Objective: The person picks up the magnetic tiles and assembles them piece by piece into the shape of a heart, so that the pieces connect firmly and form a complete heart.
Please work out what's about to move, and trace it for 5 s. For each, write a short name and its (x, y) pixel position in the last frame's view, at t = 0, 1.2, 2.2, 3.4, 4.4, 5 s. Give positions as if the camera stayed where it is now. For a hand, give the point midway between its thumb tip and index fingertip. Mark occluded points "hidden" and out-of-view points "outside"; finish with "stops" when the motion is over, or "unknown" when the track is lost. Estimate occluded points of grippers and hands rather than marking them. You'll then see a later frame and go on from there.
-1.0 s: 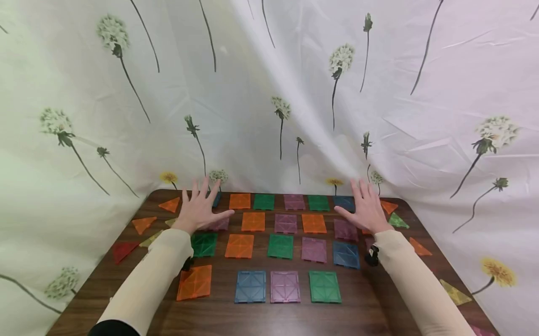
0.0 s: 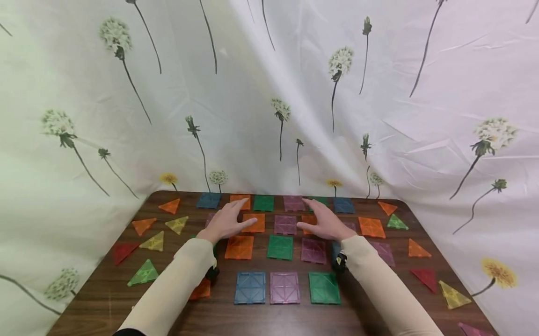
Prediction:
left hand: (242, 209) (250, 216) (253, 215) (249, 215) (236, 241) (242, 242)
right hand: (289, 211) (277, 223) (274, 222) (274, 245) (274, 240) (274, 240)

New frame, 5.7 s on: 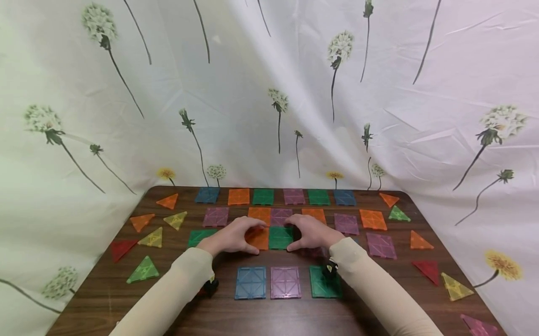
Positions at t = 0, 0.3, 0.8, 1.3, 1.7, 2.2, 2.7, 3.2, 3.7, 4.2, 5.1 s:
left hand: (254, 238) (254, 237) (254, 236) (255, 237) (257, 238) (256, 209) (253, 191) (257, 190) (256, 191) (256, 189) (250, 184)
right hand: (274, 234) (274, 234) (274, 234) (274, 235) (275, 235) (279, 210) (280, 193) (278, 190) (279, 193) (278, 193) (281, 189)

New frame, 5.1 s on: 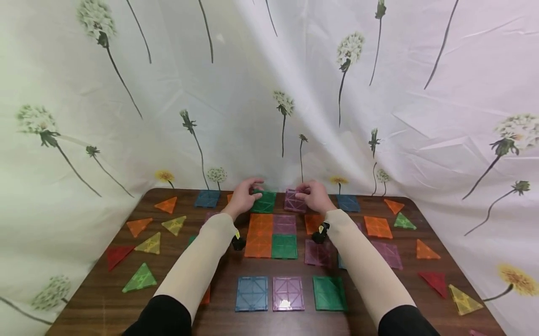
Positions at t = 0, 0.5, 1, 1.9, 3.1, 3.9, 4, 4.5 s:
purple square tile: (296, 201) (292, 200) (287, 206) stops
left hand: (252, 188) (248, 187) (245, 192) (244, 197) (251, 196) (250, 199) (249, 198) (220, 193)
right hand: (284, 194) (283, 194) (276, 199) stops

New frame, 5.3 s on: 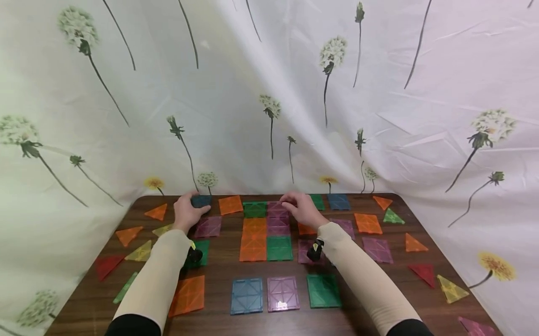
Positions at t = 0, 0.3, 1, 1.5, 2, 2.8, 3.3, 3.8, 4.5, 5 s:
blue square tile: (201, 202) (201, 201) (198, 201) (197, 196) (214, 201) (238, 214) (242, 216) stops
left hand: (193, 199) (193, 200) (187, 195) (186, 192) (203, 198) (228, 218) (233, 216) (231, 215) (231, 209) (221, 199)

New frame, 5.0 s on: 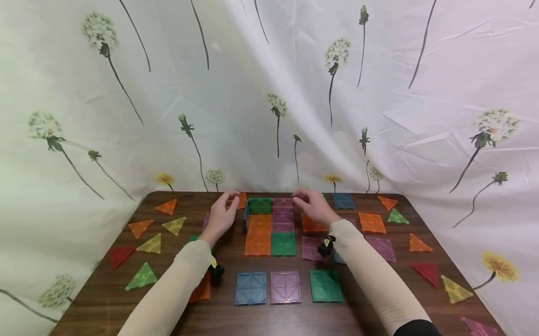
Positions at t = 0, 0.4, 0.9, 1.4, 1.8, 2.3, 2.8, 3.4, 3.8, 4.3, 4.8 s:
orange square tile: (241, 201) (241, 201) (238, 199) (238, 198) (237, 197) (234, 193) (229, 189) (235, 191) (247, 201) (251, 206) (255, 210)
green square tile: (319, 200) (319, 200) (313, 198) (313, 198) (313, 198) (316, 195) (317, 197) (310, 207) (296, 218) stops
left hand: (228, 195) (227, 194) (228, 196) (227, 196) (226, 195) (220, 187) (215, 185) (220, 189) (232, 199) (237, 205) (240, 209)
right hand: (282, 198) (296, 197) (299, 197) (300, 197) (300, 197) (305, 190) (304, 192) (300, 202) (290, 212) (287, 213) (285, 211)

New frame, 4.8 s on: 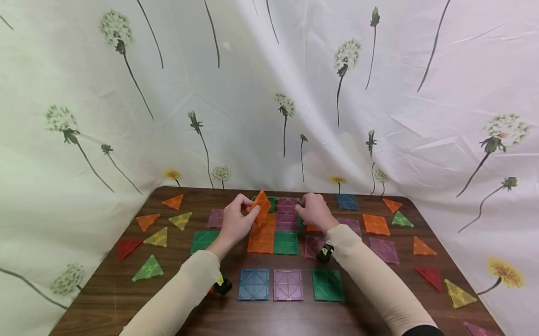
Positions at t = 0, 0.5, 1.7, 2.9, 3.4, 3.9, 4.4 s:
orange square tile: (260, 207) (258, 217) (248, 229) stops
left hand: (246, 206) (244, 215) (238, 224) (246, 224) (229, 212) (213, 207) (216, 211)
right hand: (290, 210) (286, 205) (285, 205) (285, 203) (303, 208) (305, 219) (305, 218)

